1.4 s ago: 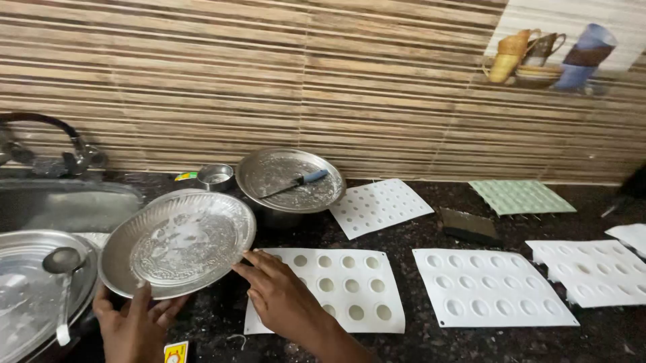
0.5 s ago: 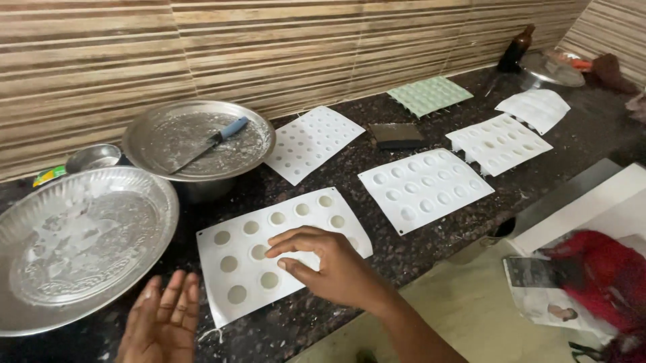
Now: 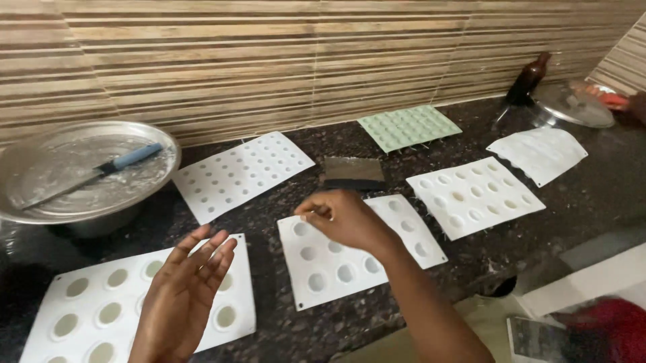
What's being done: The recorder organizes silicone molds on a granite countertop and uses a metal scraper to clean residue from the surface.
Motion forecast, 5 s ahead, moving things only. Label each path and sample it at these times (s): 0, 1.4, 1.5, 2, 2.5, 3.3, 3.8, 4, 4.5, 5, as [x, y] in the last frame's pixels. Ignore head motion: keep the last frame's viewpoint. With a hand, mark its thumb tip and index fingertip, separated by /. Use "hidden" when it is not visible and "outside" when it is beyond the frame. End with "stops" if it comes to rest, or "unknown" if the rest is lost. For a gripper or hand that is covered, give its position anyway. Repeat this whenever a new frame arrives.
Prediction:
metal scraper with black handle: [353, 172] [356, 161] [365, 155] [384, 157] [382, 155] [382, 176] stops
white silicone mold with many small cavities: [243, 174] [243, 174] [243, 174] [243, 174] [243, 174] [258, 180] [300, 173] [341, 141] [514, 135] [582, 185]
left hand: [198, 251]/[208, 233] [268, 265]/[264, 246] [270, 259]/[263, 241] [264, 208]/[260, 204] [253, 192]/[246, 205] [236, 199]/[198, 203] [268, 174]/[241, 164] [307, 143]/[275, 122] [472, 136]/[451, 105] [580, 201]/[557, 167]
right hand: [304, 219]/[299, 214] [369, 165]/[365, 153] [368, 157]/[363, 142] [376, 151]/[377, 145] [375, 148]/[374, 153] [296, 165]/[302, 159] [332, 157]/[333, 152] [386, 130]/[382, 119] [571, 143]/[572, 136] [613, 184]/[618, 176]

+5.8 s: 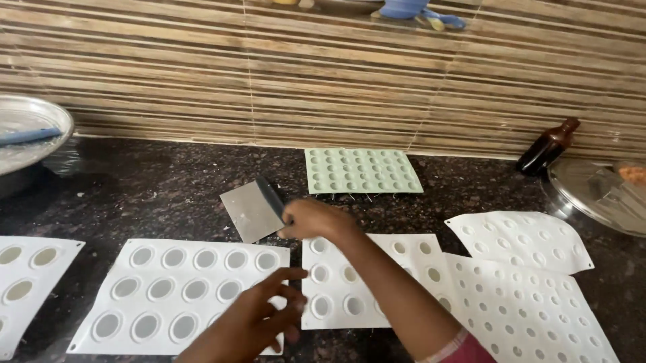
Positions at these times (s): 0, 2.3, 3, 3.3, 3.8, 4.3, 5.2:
metal scraper with black handle: [256, 209] [596, 286] [501, 299] stops
white silicone mold with fifteen empty round cavities: [187, 293] [187, 293] [187, 293] [187, 293] [187, 293] [187, 293] [232, 295]
left hand: [306, 308]/[309, 279] [147, 304]/[140, 284] unknown
right hand: [281, 238]/[289, 222] [597, 264]/[609, 254] [101, 313]/[104, 302] [57, 307]/[66, 296] [85, 246]/[95, 239] [105, 245]/[114, 244] [281, 290]/[300, 288]

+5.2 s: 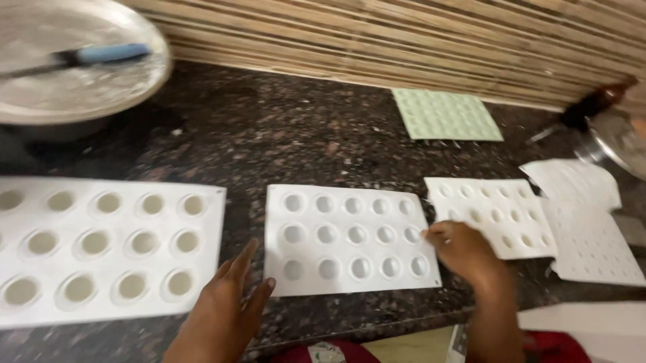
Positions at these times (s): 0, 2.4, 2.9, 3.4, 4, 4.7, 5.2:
metal scraper with black handle: [633, 234] hidden hidden [261, 65] [275, 146] [335, 87] [342, 166]
white silicone mold with fifteen empty round cavities: [352, 238] [495, 201] [495, 201] [495, 201] [495, 201] hidden hidden
left hand: [265, 284]/[247, 242] [437, 209]/[434, 179] [328, 261]/[331, 230] unknown
right hand: [424, 230]/[428, 227] [631, 104]/[636, 104] unknown

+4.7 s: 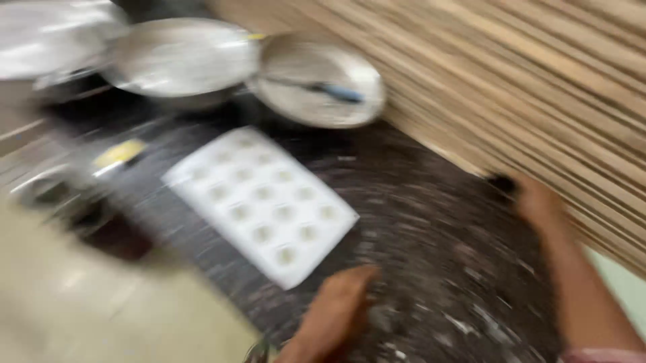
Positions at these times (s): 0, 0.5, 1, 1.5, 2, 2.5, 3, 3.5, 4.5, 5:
metal scraper with black handle: [503, 188] [460, 259] [445, 322] hidden hidden hidden hidden hidden hidden hidden
long-handled steel stirring spoon: hidden hidden [57, 205] [57, 205] [57, 205] [52, 204] [13, 195] [13, 192] [38, 191] [28, 202]
left hand: [366, 300]/[370, 269] [363, 296]/[369, 267] [349, 339]/[360, 321] [100, 349]/[94, 338] outside outside outside outside outside outside
right hand: [519, 187]/[508, 172] [488, 276]/[483, 247] [448, 333]/[449, 301] [201, 292]/[206, 272] [23, 260]/[39, 256] [73, 205]/[84, 210] [47, 196]/[47, 196] [49, 196]/[47, 198] [62, 188]/[67, 191] [57, 212]/[54, 208]

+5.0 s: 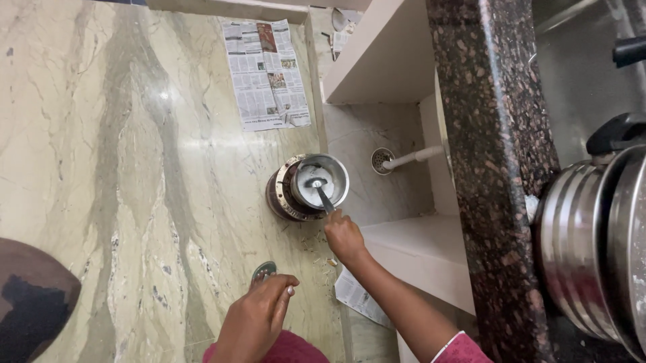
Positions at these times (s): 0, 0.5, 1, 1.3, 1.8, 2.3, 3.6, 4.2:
long-handled steel stirring spoon: [324, 198] [337, 194] [334, 198] [317, 198] [317, 208] [320, 195] [325, 203] [328, 203]
right hand: [336, 226]/[336, 218] [357, 222]/[351, 216] [351, 219]/[348, 218] [335, 217]/[332, 219] [341, 225]/[337, 225] [332, 217]/[330, 215] [343, 235]/[340, 232] [345, 226]/[342, 225]

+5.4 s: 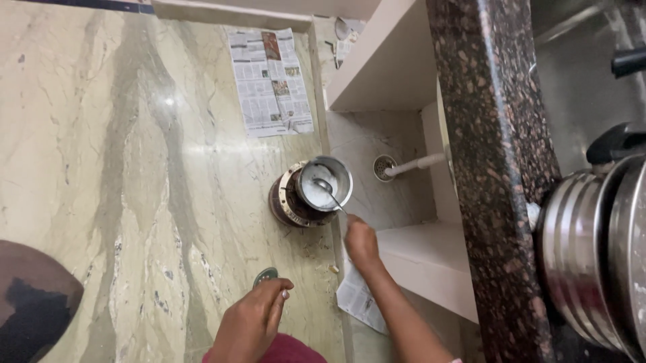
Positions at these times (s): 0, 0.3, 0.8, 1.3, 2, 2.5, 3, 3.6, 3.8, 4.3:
long-handled steel stirring spoon: [334, 199] [350, 205] [342, 197] [340, 203] [350, 202] [346, 197] [348, 205] [347, 200] [346, 179] [351, 183]
left hand: [283, 290]/[286, 281] [281, 290]/[284, 280] [280, 290]/[282, 280] [281, 287]/[285, 274] [281, 285]/[284, 275] [282, 283]/[286, 272] [281, 275]/[283, 264] stops
right hand: [353, 225]/[350, 220] [368, 232]/[365, 225] [355, 218]/[356, 214] [372, 250]/[364, 232] [379, 230]/[369, 217] [370, 210]/[369, 211] [375, 224]/[367, 218] [376, 217]/[367, 209] [375, 196]/[370, 195] [381, 195]/[377, 191]

